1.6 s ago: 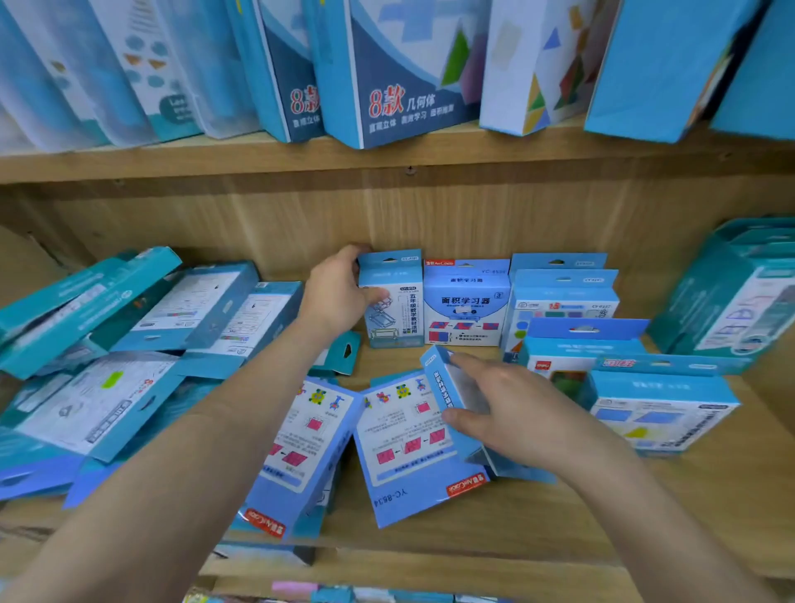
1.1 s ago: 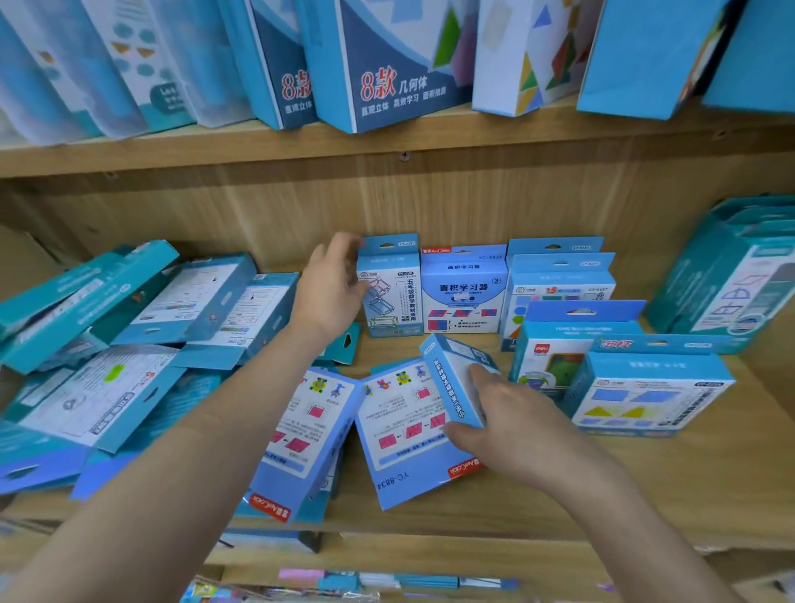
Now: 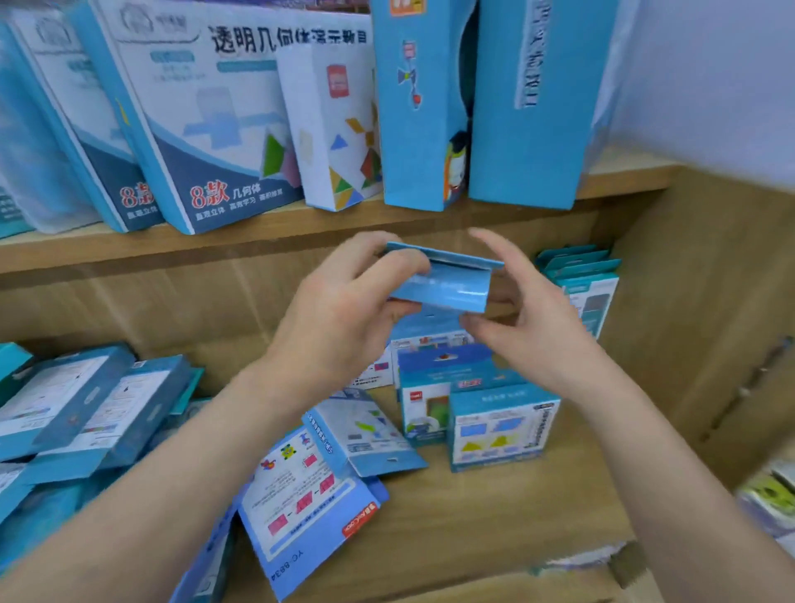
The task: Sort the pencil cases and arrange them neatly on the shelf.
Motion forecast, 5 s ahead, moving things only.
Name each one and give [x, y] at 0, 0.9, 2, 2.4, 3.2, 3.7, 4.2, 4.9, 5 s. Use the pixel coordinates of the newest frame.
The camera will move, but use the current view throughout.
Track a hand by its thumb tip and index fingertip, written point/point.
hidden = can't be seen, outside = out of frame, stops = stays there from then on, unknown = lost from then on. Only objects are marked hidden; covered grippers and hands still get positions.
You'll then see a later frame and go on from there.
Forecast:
small blue box with cube drawings: [441, 281] [511, 321] [506, 317] stops
teal box with blue and yellow shapes: [502, 423] [502, 423] [502, 423] [509, 414] [593, 330] [554, 304] [408, 309] [240, 346] [238, 351]
Deli box with green disc in window: [432, 392] [432, 392] [432, 392] [444, 390] [478, 409] stops
left hand: [411, 298]/[420, 264] [508, 301]/[502, 285] [494, 317]/[508, 317] [438, 401]/[452, 350] [438, 410]/[454, 360] [410, 388]/[417, 348] [315, 318]/[309, 287] [250, 344]/[223, 310] [249, 348]/[225, 312]
right hand: [458, 319]/[460, 234] [559, 346]/[569, 313] [569, 364]/[569, 297] [521, 415]/[514, 344] [646, 303]/[641, 301] [599, 309]/[595, 302] [450, 313]/[457, 284] [347, 347]/[340, 292] [320, 340]/[302, 285]

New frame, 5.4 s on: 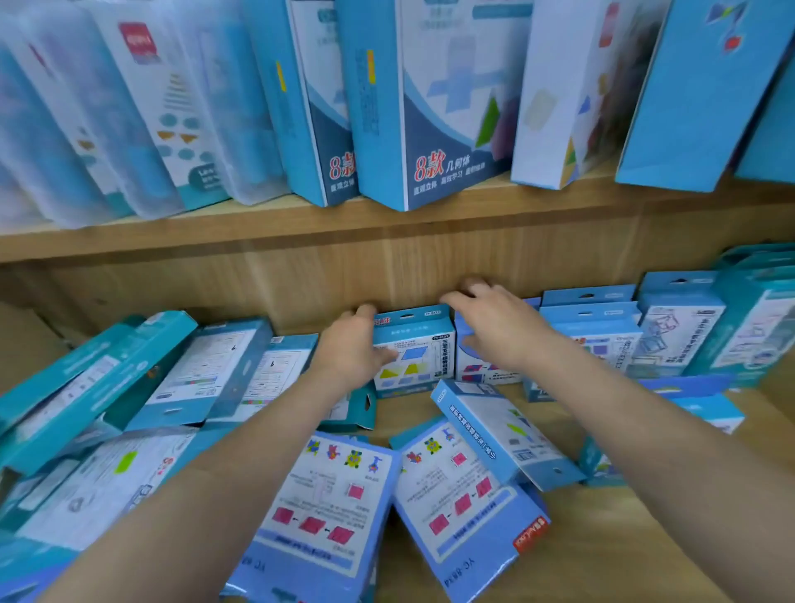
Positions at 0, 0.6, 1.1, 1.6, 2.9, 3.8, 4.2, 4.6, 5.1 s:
teal box with blue and yellow shapes: [412, 351] [409, 348] [399, 352] [431, 347] stops
tall teal and white geometry kit box: [350, 409] [348, 408] [348, 420] [338, 418] [371, 368] [264, 397] [288, 430] [576, 469] outside
left hand: [397, 350]/[374, 317] [339, 397]/[353, 378] [333, 417]/[369, 395] [363, 420]/[386, 391] [349, 298]/[364, 298] [317, 365]/[302, 329] [299, 342]/[298, 309] [420, 336]/[419, 319] outside
right hand: [470, 330]/[441, 295] [427, 342]/[397, 313] [412, 332]/[387, 304] [412, 359]/[397, 340] [352, 466]/[357, 392] [265, 445]/[330, 333] [394, 414]/[389, 353] [556, 436]/[552, 368] outside

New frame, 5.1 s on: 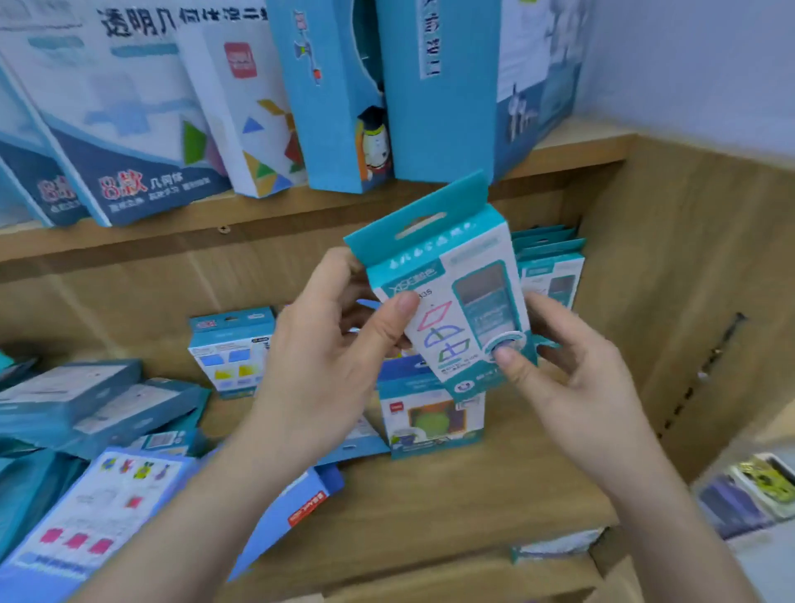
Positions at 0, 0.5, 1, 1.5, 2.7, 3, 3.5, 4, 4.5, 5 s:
light blue box with colourful shapes: [356, 441] [356, 441] [356, 441] [356, 441] [335, 418] [403, 450] [417, 463] [376, 420] [381, 424] [307, 356]
tall teal and white geometry kit box: [451, 298] [564, 311] [569, 303] [564, 302] [608, 409] stops
Deli box with green disc in window: [431, 410] [431, 410] [431, 410] [431, 410] [441, 393] [473, 332] [420, 334] [484, 351] [472, 378] [468, 377]
left hand: [422, 290]/[409, 262] [535, 293]/[522, 274] [540, 296]/[517, 264] [508, 285]/[513, 286] [325, 488]/[355, 446] [385, 503]/[418, 466] [392, 537]/[425, 495] [344, 383]/[343, 387] [369, 424]/[344, 390] [277, 359]/[253, 342]
right hand: [492, 350]/[502, 291] [557, 356]/[588, 281] [549, 321]/[569, 253] [553, 317]/[562, 250] [459, 363]/[450, 355] [506, 294]/[496, 294] [455, 297]/[432, 297] [511, 316]/[506, 312] [494, 356]/[486, 334] [481, 335]/[497, 299]

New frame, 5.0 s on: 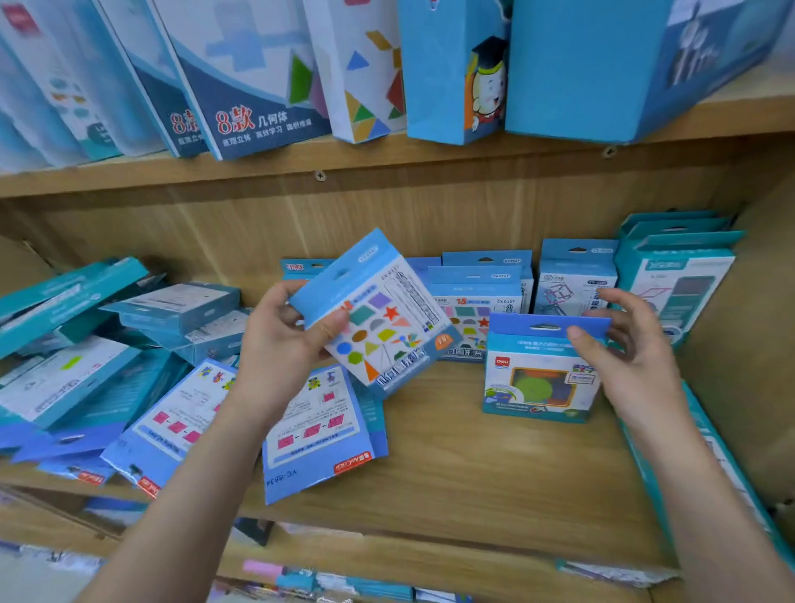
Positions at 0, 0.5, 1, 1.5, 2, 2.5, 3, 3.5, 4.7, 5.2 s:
light blue box with colourful shapes: [376, 313] [444, 315] [459, 333] [424, 342] [476, 319] [489, 312] [475, 312] [472, 311] [464, 327] [464, 327]
light blue box with colourful shapes: [475, 313] [475, 313] [484, 291] [445, 303] [487, 280] [488, 276] [481, 277] [474, 273] stops
Deli box with green disc in window: [543, 369] [525, 381] [518, 383] [505, 385] stops
left hand: [347, 310]/[327, 290] [425, 305]/[414, 275] [449, 334]/[456, 259] [409, 343]/[411, 283] [452, 335]/[436, 268] [470, 339]/[440, 263] [450, 335]/[443, 259] [443, 336]/[422, 276] [426, 316]/[412, 280] [455, 381]/[471, 324]
right hand: [568, 327]/[598, 289] [547, 354]/[545, 336] [534, 362]/[537, 316] [558, 313]/[552, 280] [556, 269]/[522, 268] [527, 276]/[521, 266] [495, 290]/[507, 266] [495, 305]/[495, 291] [546, 328]/[554, 281] [510, 382]/[514, 336]

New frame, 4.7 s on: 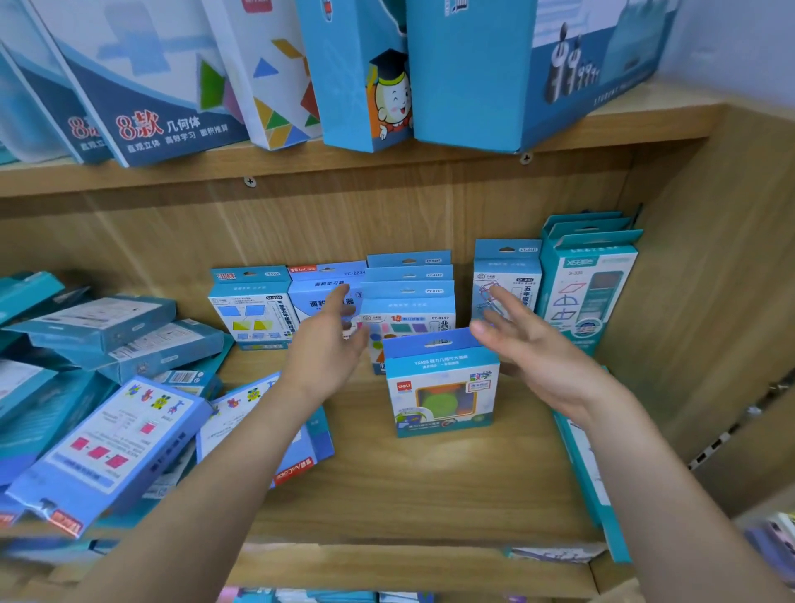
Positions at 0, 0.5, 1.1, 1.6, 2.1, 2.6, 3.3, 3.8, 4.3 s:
tall teal and white geometry kit box: [586, 466] [586, 466] [586, 466] [586, 466] [586, 466] [586, 466] [549, 450] [604, 472] [648, 344]
Deli box with green disc in window: [441, 384] [437, 387] [270, 289] [245, 328] [262, 344] [271, 353] [259, 352] stops
periwinkle area learning kit box: [255, 429] [255, 429] [255, 429] [255, 429] [242, 450] [227, 468] [232, 447] stops
left hand: [365, 320]/[350, 285] [389, 383]/[401, 326] [119, 334]/[128, 322] [203, 325]/[209, 288] [218, 343]/[233, 304] [234, 352]/[250, 305] [472, 436]/[487, 422] [584, 557]/[597, 447] [571, 278]/[556, 283]
right hand: [467, 326]/[482, 281] [442, 380]/[443, 335] [274, 281]/[277, 248] [229, 323]/[224, 289] [216, 437]/[255, 364] [242, 440]/[273, 383] [529, 459]/[568, 389] [597, 461]/[594, 430] [593, 326]/[590, 308]

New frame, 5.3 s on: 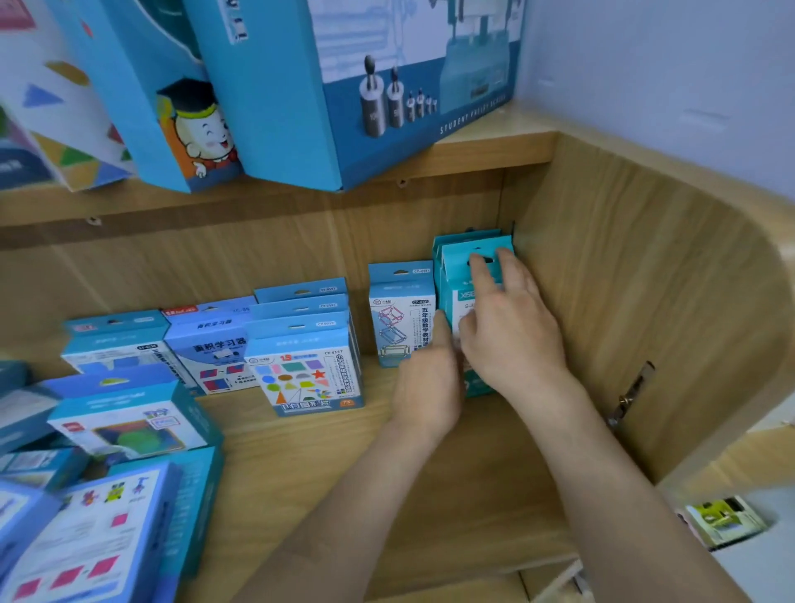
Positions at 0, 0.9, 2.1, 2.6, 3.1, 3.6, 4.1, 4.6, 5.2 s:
tall teal and white geometry kit box: [476, 311] [404, 412] [275, 538] [288, 492] [275, 434] [82, 486] hidden outside outside
periwinkle area learning kit box: [93, 541] [72, 558] [234, 474] [262, 463] [151, 293] [141, 298] [106, 397] [132, 374] [108, 286]
left hand: [448, 364]/[438, 307] outside/[167, 491] [224, 435]/[233, 425] [222, 470]/[230, 400] [86, 306]/[67, 247] [77, 320]/[49, 261] [67, 402]/[46, 329] [20, 328]/[37, 305] [93, 424]/[113, 402]
right hand: [462, 307]/[480, 244] [479, 349]/[463, 285] [409, 385]/[422, 325] [413, 363]/[425, 330] [399, 352]/[404, 326] [336, 352]/[336, 332] [112, 375]/[187, 367] [156, 369]/[160, 338] [153, 296]/[154, 275]

